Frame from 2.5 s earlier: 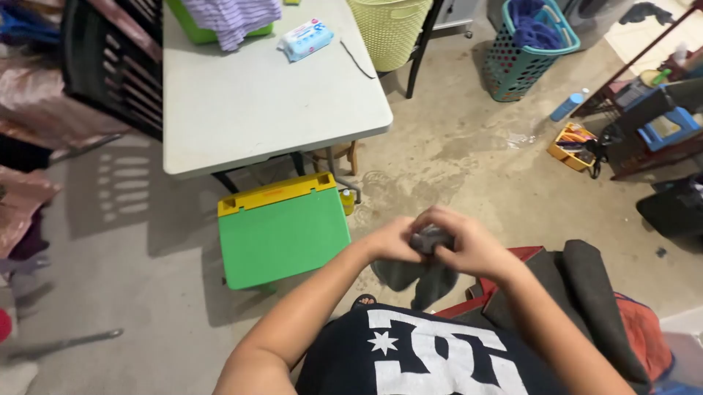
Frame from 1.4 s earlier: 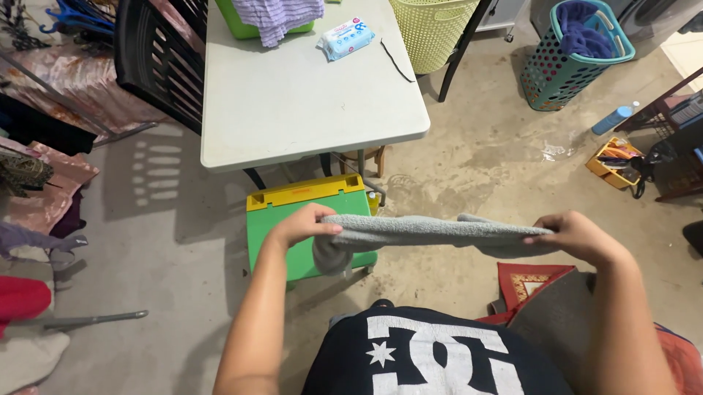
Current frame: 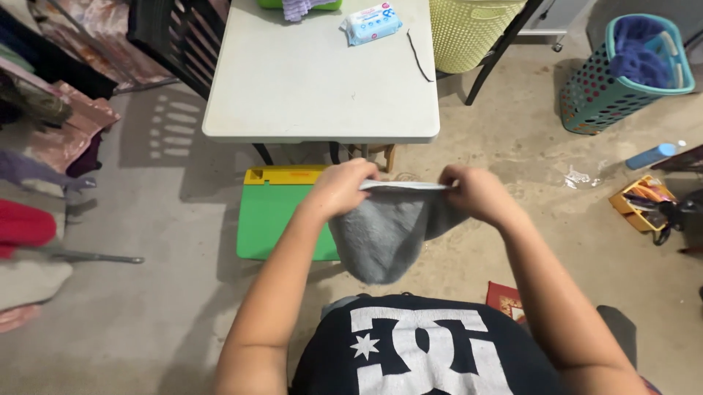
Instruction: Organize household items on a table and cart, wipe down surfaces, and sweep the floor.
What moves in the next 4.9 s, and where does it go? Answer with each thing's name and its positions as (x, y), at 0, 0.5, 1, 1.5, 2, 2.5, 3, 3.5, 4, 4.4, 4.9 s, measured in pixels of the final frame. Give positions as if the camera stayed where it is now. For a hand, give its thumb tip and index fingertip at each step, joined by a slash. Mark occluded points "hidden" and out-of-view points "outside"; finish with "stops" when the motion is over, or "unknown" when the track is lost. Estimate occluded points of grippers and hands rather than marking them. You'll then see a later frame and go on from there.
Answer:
gray cloth: (390, 225) (433, 202) (444, 235) (440, 186) (451, 192) (518, 157) (593, 99) outside outside outside outside
left hand: (372, 196)/(376, 182) (376, 231)/(364, 221) (398, 213)/(392, 216) (476, 186)/(455, 176) (473, 161)/(482, 145) (510, 153)/(514, 130) (574, 96)/(571, 84) outside outside outside outside
right hand: (444, 199)/(443, 187) (507, 193)/(507, 191) (520, 176)/(518, 181) (474, 190)/(456, 186) (483, 173)/(486, 152) (571, 102)/(567, 87) (697, 10)/(700, 4) outside outside outside outside

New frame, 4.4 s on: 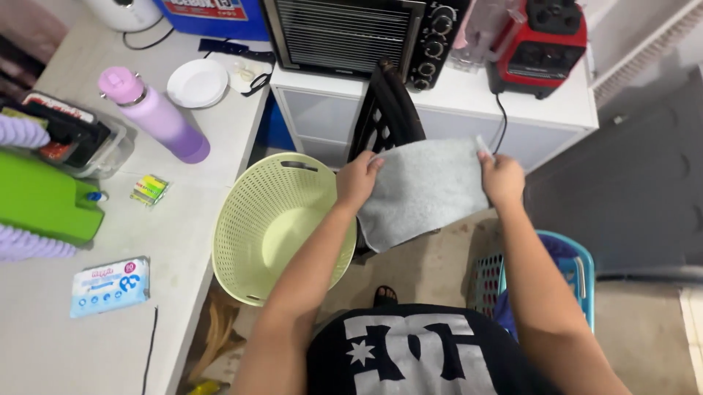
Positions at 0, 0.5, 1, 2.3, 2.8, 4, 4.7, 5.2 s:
green jug covered with a purple towel: (42, 197) (42, 197) (42, 197) (42, 197) outside outside outside outside
left hand: (382, 159)/(375, 157) (394, 169)/(393, 158) (323, 178)/(325, 180) (76, 319)/(87, 301) (44, 250)/(14, 254) outside outside outside
right hand: (480, 152)/(488, 163) (403, 194)/(405, 176) (466, 120)/(468, 117) (123, 263)/(115, 253) outside outside (17, 124)/(39, 130) outside

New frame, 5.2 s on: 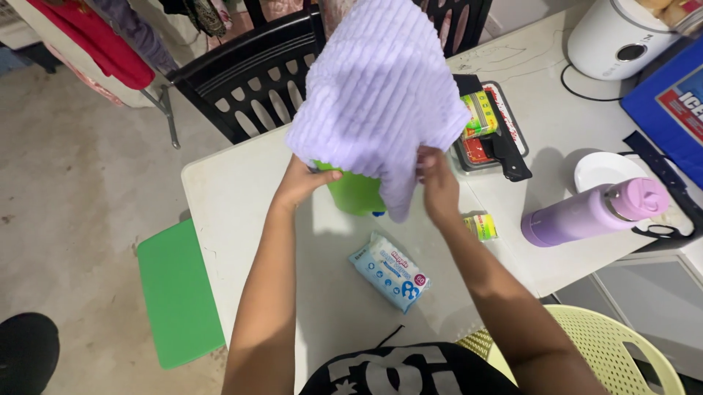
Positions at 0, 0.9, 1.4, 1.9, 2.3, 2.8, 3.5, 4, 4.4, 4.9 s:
green jug covered with a purple towel: (376, 104) (360, 109) (318, 133) (241, 164) (186, 192) (147, 208) (68, 311) stops
blue pack of wipes: (390, 272) (390, 272) (390, 272) (390, 272) (390, 272) (390, 272) (390, 272) (375, 280) (327, 244) (302, 258)
left hand: (343, 175)/(322, 130) (301, 163)/(312, 152) (277, 205)/(285, 188) (234, 233)/(238, 213) (202, 266)/(203, 247) (169, 262)/(173, 247) (105, 305)/(122, 268) (267, 325)/(267, 322) (280, 327)/(282, 322) (289, 339)/(288, 332)
right hand: (429, 156)/(420, 151) (419, 143)/(411, 131) (367, 165)/(376, 140) (324, 172)/(321, 160) (285, 178)/(278, 168) (255, 167)/(247, 152) (322, 177)/(328, 163) (390, 313)/(406, 256) (326, 270)/(357, 230) (352, 254)/(350, 237)

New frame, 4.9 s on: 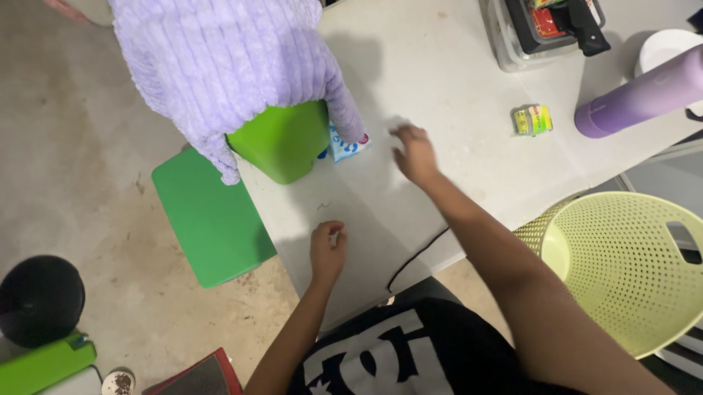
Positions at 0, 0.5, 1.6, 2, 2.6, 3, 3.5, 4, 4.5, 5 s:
thin black cord: (414, 257) (390, 264) (317, 267) (288, 318) (193, 388) (156, 378) outside outside outside outside
left hand: (343, 228)/(341, 224) (394, 254)/(392, 243) (291, 334)/(298, 331) outside outside outside outside outside outside outside
right hand: (395, 150)/(393, 132) (420, 243)/(418, 238) (324, 310)/(317, 306) (279, 378)/(283, 376) outside outside outside outside outside outside

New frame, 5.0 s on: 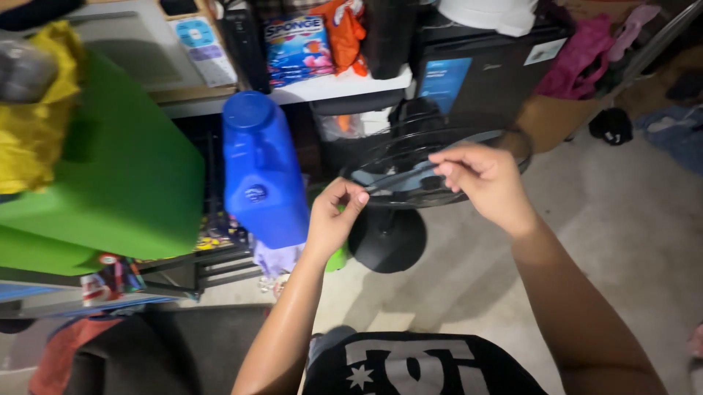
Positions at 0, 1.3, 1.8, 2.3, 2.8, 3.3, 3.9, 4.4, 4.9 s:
thin black cord: (399, 178) (425, 82) (390, 123) (412, 145) (421, 228) (465, 353) (426, 296) (387, 275) (356, 386)
left hand: (368, 195)/(363, 199) (429, 89)/(421, 90) (396, 144)/(393, 148) (425, 171)/(420, 181) (448, 263)/(447, 271) outside (426, 334)/(432, 327) (373, 286)/(380, 288) outside
right hand: (445, 166)/(435, 159) (430, 76)/(425, 77) (389, 100)/(386, 104) (403, 115)/(402, 117) (400, 192)/(404, 194) (425, 305)/(437, 310) (380, 296)/(388, 294) (378, 276)/(377, 277) (347, 394)/outside

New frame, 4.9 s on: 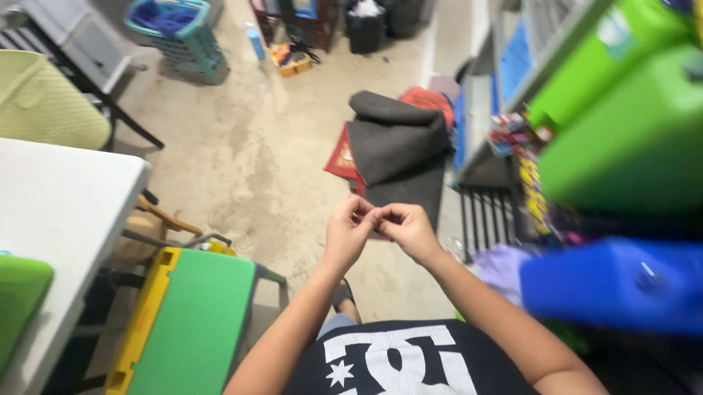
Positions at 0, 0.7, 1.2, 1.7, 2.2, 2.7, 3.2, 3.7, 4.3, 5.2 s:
thin black cord: (377, 228) (288, 132) (294, 34) (309, 3) outside outside hidden hidden hidden hidden
black plastic bag: hidden outside outside outside outside outside outside (325, 6) outside (337, 12)
left hand: (377, 210)/(372, 213) (263, 131)/(269, 131) (285, 45)/(292, 47) (299, 12)/(306, 15) outside outside outside outside outside outside
right hand: (376, 220)/(374, 220) (285, 135)/(290, 139) (289, 36)/(292, 39) outside/(307, 3) outside outside outside outside outside outside

